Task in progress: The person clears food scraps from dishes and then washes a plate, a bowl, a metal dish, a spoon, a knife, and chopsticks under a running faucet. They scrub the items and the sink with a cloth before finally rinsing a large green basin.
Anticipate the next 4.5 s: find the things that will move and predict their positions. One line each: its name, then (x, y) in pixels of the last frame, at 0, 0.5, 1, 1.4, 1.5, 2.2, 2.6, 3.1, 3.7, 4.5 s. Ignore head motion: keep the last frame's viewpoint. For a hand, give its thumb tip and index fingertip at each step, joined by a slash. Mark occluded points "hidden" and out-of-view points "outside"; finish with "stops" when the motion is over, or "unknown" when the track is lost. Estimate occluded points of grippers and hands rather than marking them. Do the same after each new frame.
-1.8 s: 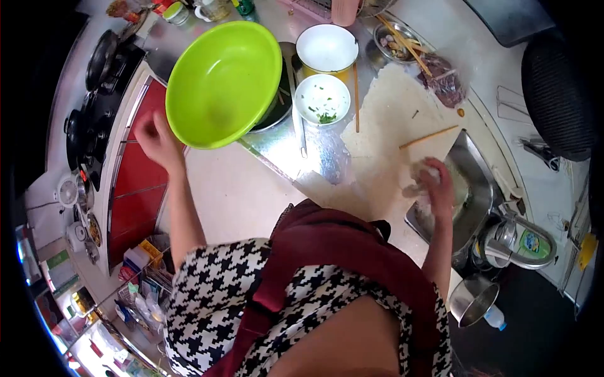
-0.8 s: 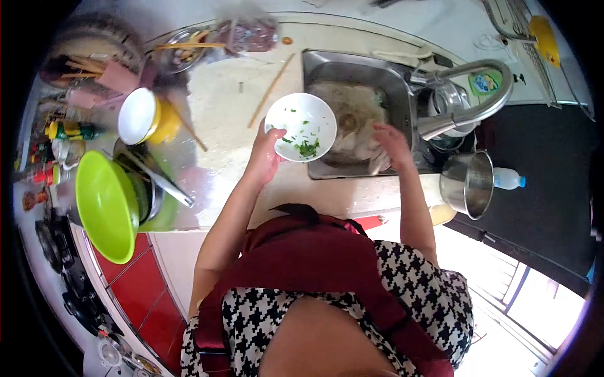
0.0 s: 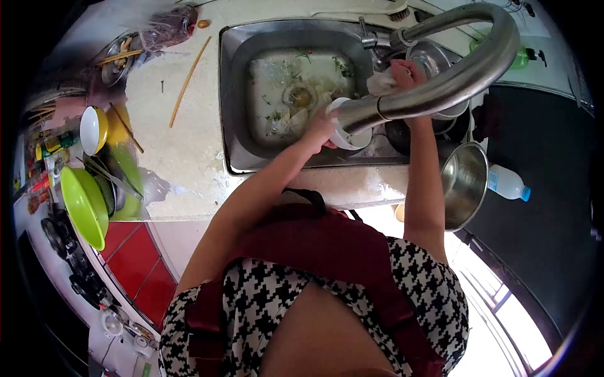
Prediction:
small white bowl: (349, 123) (326, 89) (336, 111) (319, 120) (317, 127) (323, 105) (328, 110) (323, 98) outside outside
white dishcloth: (382, 84) (387, 136) (335, 112) (310, 120) (294, 98) (332, 124) (333, 107) (340, 139) (320, 130) (290, 122)
left hand: (339, 113)/(331, 111) (313, 101)/(326, 76) (322, 104)/(320, 97) (303, 109)/(309, 98) (295, 113)/(301, 103) (318, 125)/(324, 124) (323, 129)/(326, 135) (306, 110)/(301, 92) outside (300, 134)/(293, 103)
right hand: (394, 72)/(394, 64) (406, 102)/(402, 100) (327, 108)/(333, 97) (315, 129)/(310, 125) (311, 122)/(308, 117) (335, 134)/(346, 118) (339, 85)/(342, 75) (339, 126)/(338, 124) (330, 132)/(327, 118) (300, 117)/(297, 110)

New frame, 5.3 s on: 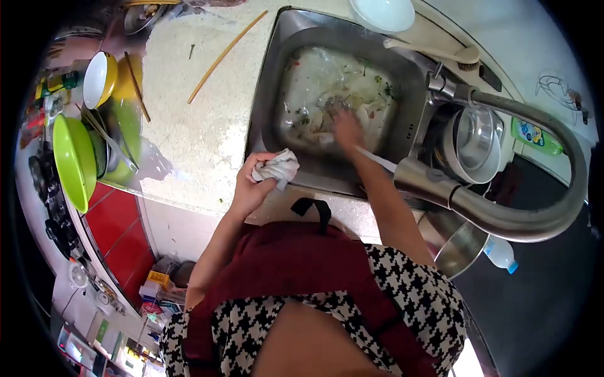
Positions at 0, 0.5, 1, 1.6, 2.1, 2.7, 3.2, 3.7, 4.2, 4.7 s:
large green plastic basin: (75, 163) (75, 163) (75, 163) (75, 163) (75, 163) (75, 163) (46, 194) (258, 134) (348, 129) (340, 115)
white dishcloth: (277, 168) (278, 166) (278, 165) (280, 164) (375, 153) (361, 146) (354, 152) (357, 171) (372, 200) (388, 173)
left hand: (274, 180)/(275, 158) (276, 179)/(278, 157) (276, 178)/(278, 156) (279, 176)/(280, 154) (369, 158)/(363, 136) (80, 187)/(98, 167) (72, 225)/(70, 213) (219, 217)/(232, 213) (310, 225)/(326, 210) (317, 171)/(320, 179)
right hand: (338, 122)/(336, 115) (333, 114)/(330, 108) (331, 126)/(334, 118) (332, 133)/(333, 124) (386, 138)/(373, 125) (379, 121)/(368, 114) (375, 141)/(370, 134) (368, 175)/(375, 156) (360, 215)/(377, 205) (385, 175)/(410, 158)

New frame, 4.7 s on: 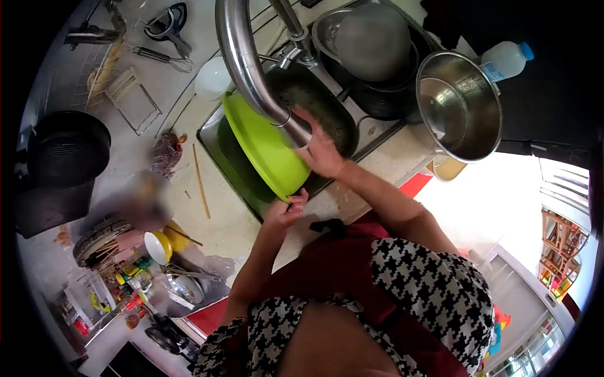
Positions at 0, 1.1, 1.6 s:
large green plastic basin: (269, 146) (234, 196) (195, 201)
white dishcloth: (302, 143) hidden (282, 156)
left hand: (294, 187)/(303, 189) (228, 257)/(225, 249) (194, 249)/(198, 249)
right hand: (292, 148)/(287, 124) (257, 91)/(240, 86) (266, 61)/(257, 59)

